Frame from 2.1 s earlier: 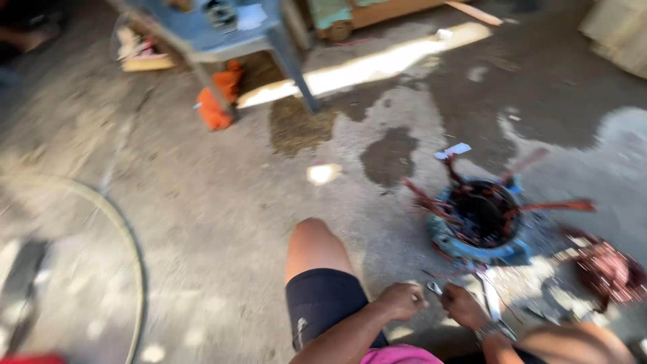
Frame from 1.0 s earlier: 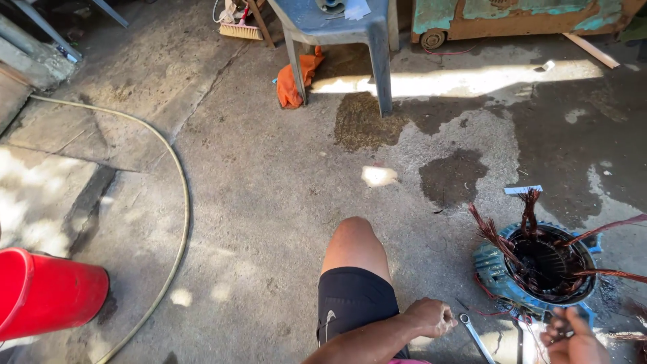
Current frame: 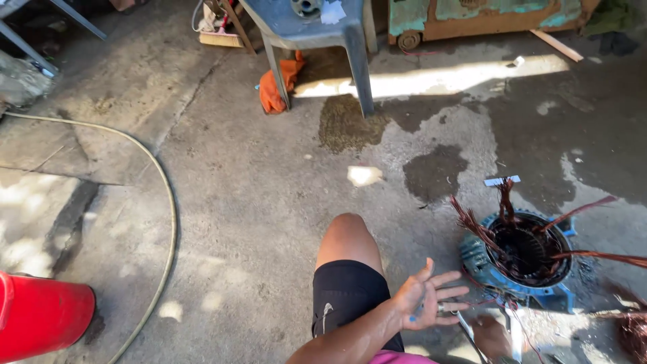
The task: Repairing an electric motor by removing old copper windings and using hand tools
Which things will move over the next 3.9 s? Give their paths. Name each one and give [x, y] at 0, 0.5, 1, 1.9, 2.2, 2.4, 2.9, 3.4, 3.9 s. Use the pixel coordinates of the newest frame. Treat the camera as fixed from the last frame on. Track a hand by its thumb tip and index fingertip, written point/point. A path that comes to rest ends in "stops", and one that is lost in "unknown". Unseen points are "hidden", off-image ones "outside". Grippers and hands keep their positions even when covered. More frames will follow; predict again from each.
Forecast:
left hand: [430, 259]/[461, 277] [453, 329]/[447, 327] [445, 350]/[440, 350] [447, 336]/[440, 332] [444, 334]/[440, 334] [442, 335]/[443, 337] [433, 338]/[427, 336] [429, 334]/[425, 333] [443, 331]/[438, 332]
right hand: [475, 310]/[477, 309] [457, 329]/[454, 320] [451, 317]/[449, 316] [462, 315]/[466, 305] [459, 325]/[456, 319] [449, 331]/[448, 327] [436, 331]/[433, 326] [437, 324]/[435, 320] [448, 325]/[446, 323]

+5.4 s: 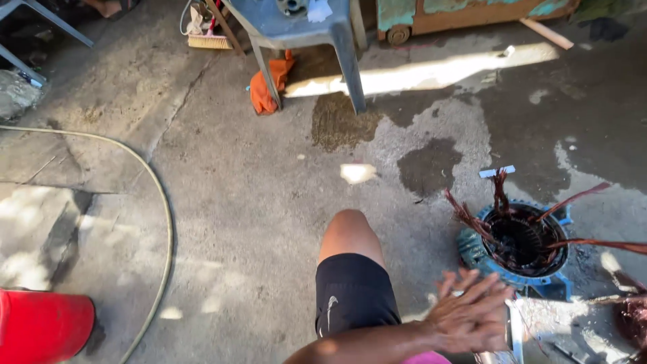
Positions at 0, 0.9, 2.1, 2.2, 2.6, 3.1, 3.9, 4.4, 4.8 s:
blue electric motor stator with copper windings: [518, 243] [506, 247] [513, 247] [526, 247] [515, 244] [522, 249] [543, 246] [542, 243] [537, 247]
left hand: [498, 334]/[509, 294] [440, 304]/[439, 305] [503, 249]/[501, 247] [508, 251]/[506, 249] [498, 259]/[496, 251] [502, 269]/[501, 268] [509, 265]/[510, 258] [515, 247]/[505, 252] [512, 276]/[506, 270]
right hand: [488, 278]/[467, 275] [557, 255]/[550, 263] [556, 298]/[554, 282] [559, 263]/[555, 274] [555, 255]/[548, 268] [562, 266]/[568, 273] [572, 261]/[575, 268] stops

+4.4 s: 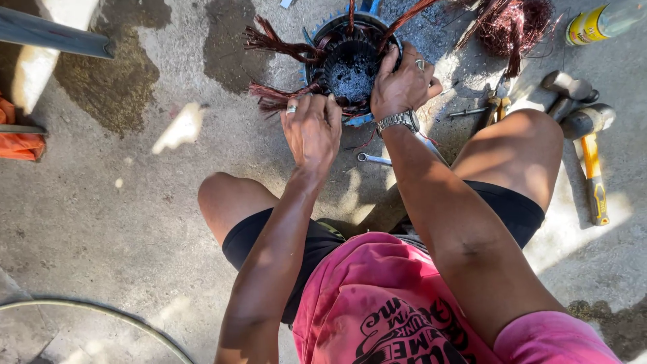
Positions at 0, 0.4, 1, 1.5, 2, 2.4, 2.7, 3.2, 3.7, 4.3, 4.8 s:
left hand: [330, 102]/[328, 114] [355, 128]/[347, 126] [343, 118]/[338, 117] [351, 124]/[351, 124] [344, 102]/[344, 104] [341, 146]/[329, 136] [343, 157]/[340, 142] [325, 116]/[329, 108] [328, 129]/[332, 123] [331, 129]/[316, 121] [326, 129]/[328, 122]

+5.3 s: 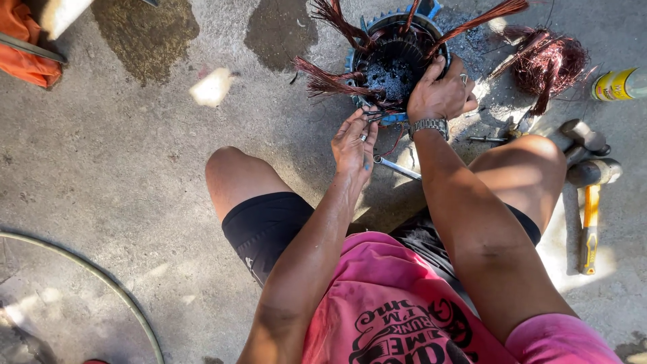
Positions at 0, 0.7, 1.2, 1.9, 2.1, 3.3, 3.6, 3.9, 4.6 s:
blue electric motor stator with copper windings: [397, 67] [390, 69] [395, 65] [398, 65] [399, 72] [412, 74] [408, 83] [411, 80] [404, 84]
left hand: [361, 118]/[359, 111] [363, 112]/[368, 105] [376, 128]/[368, 110] [403, 128]/[400, 128] [395, 123]/[396, 123] [361, 137]/[371, 141] [370, 136]/[379, 135] [375, 137]/[377, 135] [387, 164]/[381, 150]
right hand: [441, 54]/[450, 57] [428, 56]/[436, 60] [440, 52]/[448, 62] [444, 56]/[445, 65] [439, 60]/[449, 64] [456, 66]/[463, 66] [451, 65]/[459, 72] [453, 66]/[463, 75] [449, 58]/[460, 66]

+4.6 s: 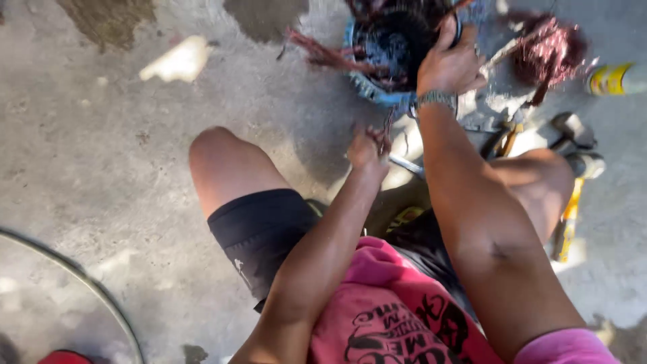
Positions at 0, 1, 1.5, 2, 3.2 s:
blue electric motor stator with copper windings: [402, 45] [419, 28] [418, 33] stops
left hand: [380, 138]/[374, 122] [390, 67]/[392, 61] [377, 58]/[368, 75] [372, 72]/[369, 53] [393, 42]/[390, 48]
right hand: [456, 14]/[467, 24] [469, 21]/[488, 2] [441, 90]/[448, 67] [417, 52]/[423, 56] [456, 105]/[455, 98]

